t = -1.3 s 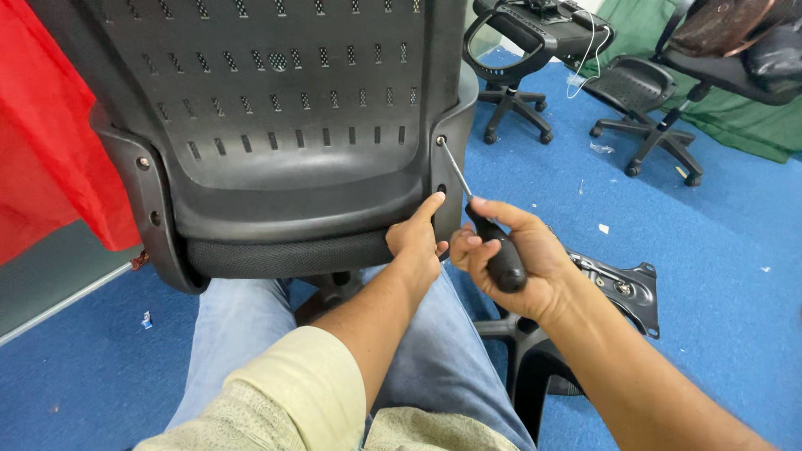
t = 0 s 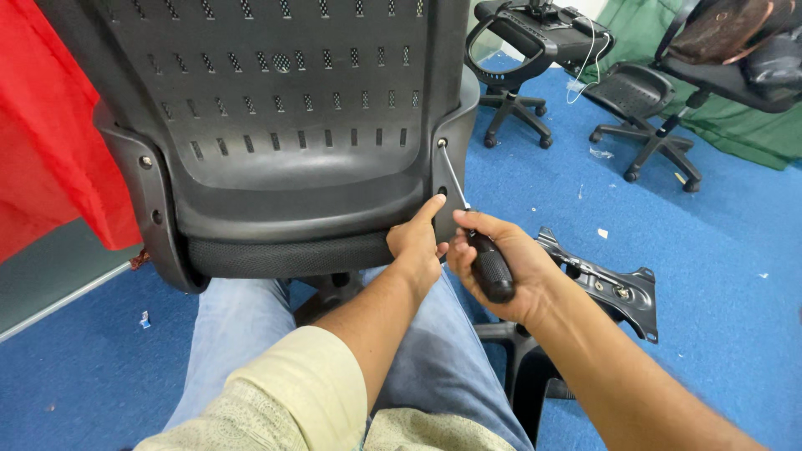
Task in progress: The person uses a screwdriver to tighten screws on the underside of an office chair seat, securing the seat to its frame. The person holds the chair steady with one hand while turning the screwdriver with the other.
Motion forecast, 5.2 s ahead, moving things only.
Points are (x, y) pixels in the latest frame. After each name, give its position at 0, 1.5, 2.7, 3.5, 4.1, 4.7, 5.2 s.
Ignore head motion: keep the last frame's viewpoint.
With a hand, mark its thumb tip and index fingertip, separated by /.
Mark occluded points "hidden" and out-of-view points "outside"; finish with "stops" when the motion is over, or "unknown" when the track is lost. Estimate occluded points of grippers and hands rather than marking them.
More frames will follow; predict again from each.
black-handled screwdriver: (477, 241) (475, 237) (483, 245) (484, 235) (482, 232) (482, 230) (483, 224)
right hand: (463, 207)/(457, 230) (477, 202)/(462, 228) (467, 224)/(465, 242) (475, 211)/(469, 233) (474, 201)/(467, 225) (473, 196)/(467, 221) (490, 194)/(456, 228)

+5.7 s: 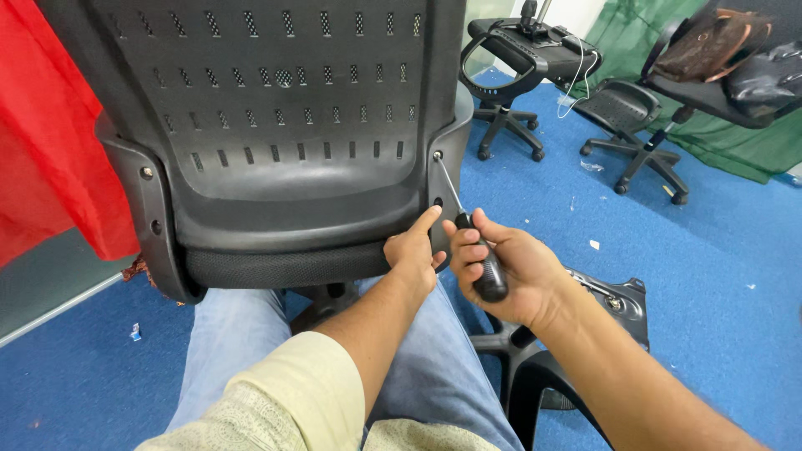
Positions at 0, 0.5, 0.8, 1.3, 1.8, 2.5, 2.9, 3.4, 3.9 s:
black-handled screwdriver: (471, 238) (471, 241) (480, 237) (474, 234) (465, 245) (475, 246) (478, 241) (482, 255) (474, 251)
right hand: (476, 209)/(449, 227) (479, 220)/(462, 243) (483, 206)/(465, 238) (479, 206)/(451, 223) (472, 217)/(452, 240) (481, 222)/(461, 242) (474, 214)/(468, 238) (475, 242)/(464, 254) (465, 225)/(456, 243)

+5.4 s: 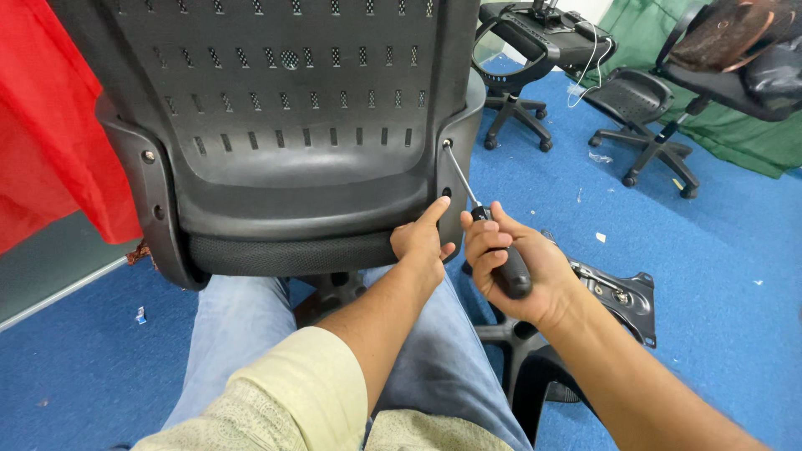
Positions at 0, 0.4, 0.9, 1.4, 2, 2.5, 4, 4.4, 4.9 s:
black-handled screwdriver: (489, 228) (481, 232) (508, 261) (584, 280) (587, 282) (546, 254) (472, 224) (479, 219) (446, 215)
black office chair with perforated backrest: (293, 138) (295, 134) (295, 136) (288, 140) (287, 138) (314, 144) (270, 150) (276, 136) (302, 138)
left hand: (446, 198)/(438, 215) (448, 196)/(441, 211) (448, 197)/(439, 216) (442, 199)/(437, 218) (441, 196)/(432, 229) (447, 197)/(446, 218) (390, 222)/(383, 236) (389, 223)/(369, 233) (399, 193)/(361, 169)
right hand: (496, 197)/(466, 212) (485, 203)/(470, 227) (485, 242)/(494, 266) (556, 275)/(563, 279) (565, 282)/(569, 289) (529, 257)/(529, 257) (458, 207)/(465, 221) (464, 209)/(469, 214) (435, 206)/(439, 210)

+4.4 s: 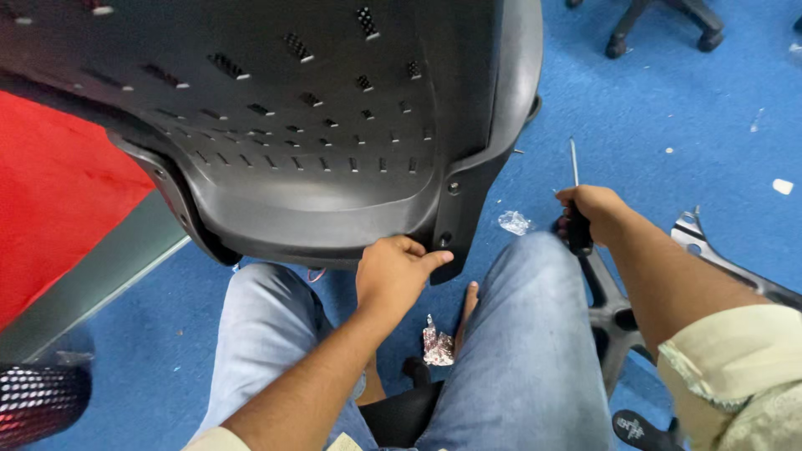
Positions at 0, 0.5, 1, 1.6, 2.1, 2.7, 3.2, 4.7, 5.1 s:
black-handled screwdriver: (578, 210) (533, 184) (501, 204) (491, 206) (482, 208) (481, 222) (518, 197) (512, 155) (508, 164)
black office chair with perforated backrest: (301, 150) (332, 151) (369, 131) (397, 126) (394, 130) (379, 129) (342, 87) (337, 111) (337, 107)
small metal screw: hidden (494, 148) (494, 148) (488, 161) (484, 169) (504, 187) (591, 160) (529, 159) (518, 162)
left hand: (447, 258)/(423, 263) (463, 212)/(413, 180) (462, 168)/(420, 154) (460, 190)/(419, 147) (465, 193)/(427, 161) (473, 190)/(448, 187) (428, 182)/(416, 198) (472, 150)/(468, 159) (470, 159)/(461, 164)
right hand: (557, 195)/(565, 202) (520, 172)/(525, 177) (489, 196)/(493, 200) (471, 200)/(473, 203) (458, 213)/(461, 214) (465, 211)/(469, 211) (503, 175)/(502, 177) (487, 154)/(489, 153) (485, 163)/(489, 163)

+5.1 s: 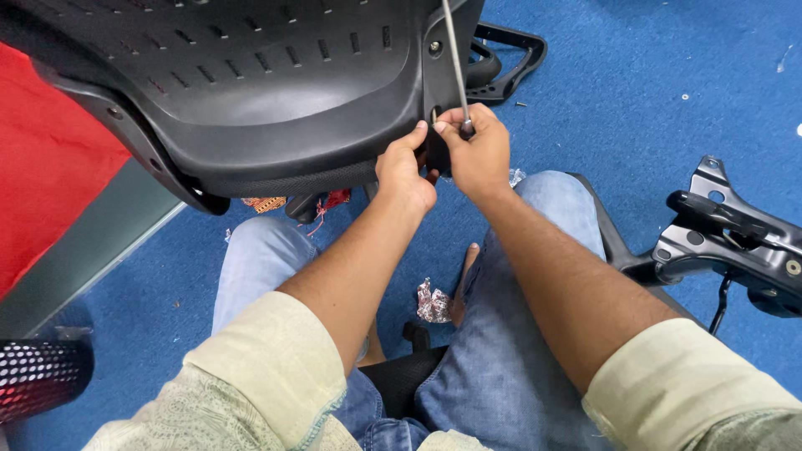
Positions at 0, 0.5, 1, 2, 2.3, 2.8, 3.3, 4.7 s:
black-handled screwdriver: (466, 125) (461, 132) (460, 130) (472, 148) (478, 146) (479, 171) (498, 183) (503, 236)
left hand: (422, 121)/(415, 128) (428, 114)/(415, 121) (425, 118)/(422, 124) (428, 121)/(411, 135) (426, 138)/(429, 148) (434, 120)/(441, 119) (437, 113)/(443, 116) (427, 114)/(432, 116)
right hand: (439, 125)/(443, 126) (435, 130)/(440, 126) (434, 129)/(442, 124) (435, 120)/(457, 123) (452, 124)/(461, 123) (476, 154)/(460, 134) (499, 167)/(489, 162) (502, 244)/(504, 219)

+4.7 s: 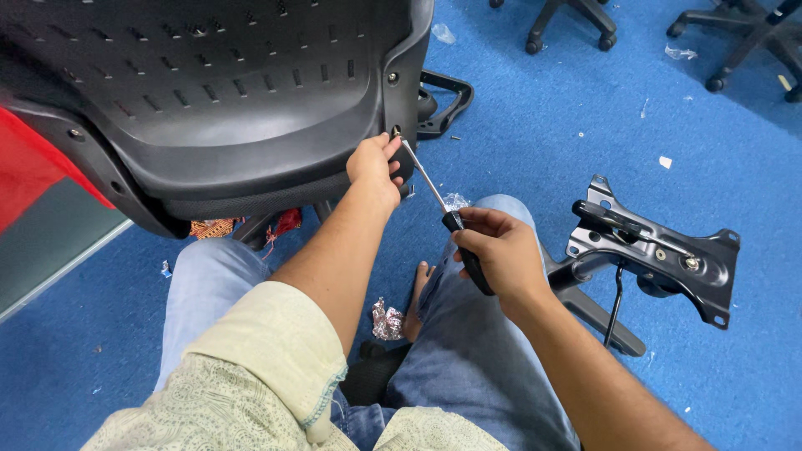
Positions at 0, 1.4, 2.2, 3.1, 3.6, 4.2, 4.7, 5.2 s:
black-handled screwdriver: (456, 229) (448, 219) (451, 212) (450, 215) (450, 215) (449, 220) (439, 225) (441, 222)
black office chair with perforated backrest: (228, 90) (235, 89) (233, 91) (247, 96) (248, 95) (245, 95) stops
left hand: (386, 134)/(390, 136) (402, 143)/(416, 152) (399, 131)/(393, 126) (404, 100)/(387, 98) (404, 102)/(388, 99) (400, 107)/(386, 103) stops
right hand: (456, 235)/(456, 217) (444, 223)/(446, 210) (452, 208)/(451, 218) (455, 207)/(450, 222) (452, 205)/(447, 226) (443, 215)/(452, 229) (441, 213)/(432, 233) (437, 233)/(446, 241)

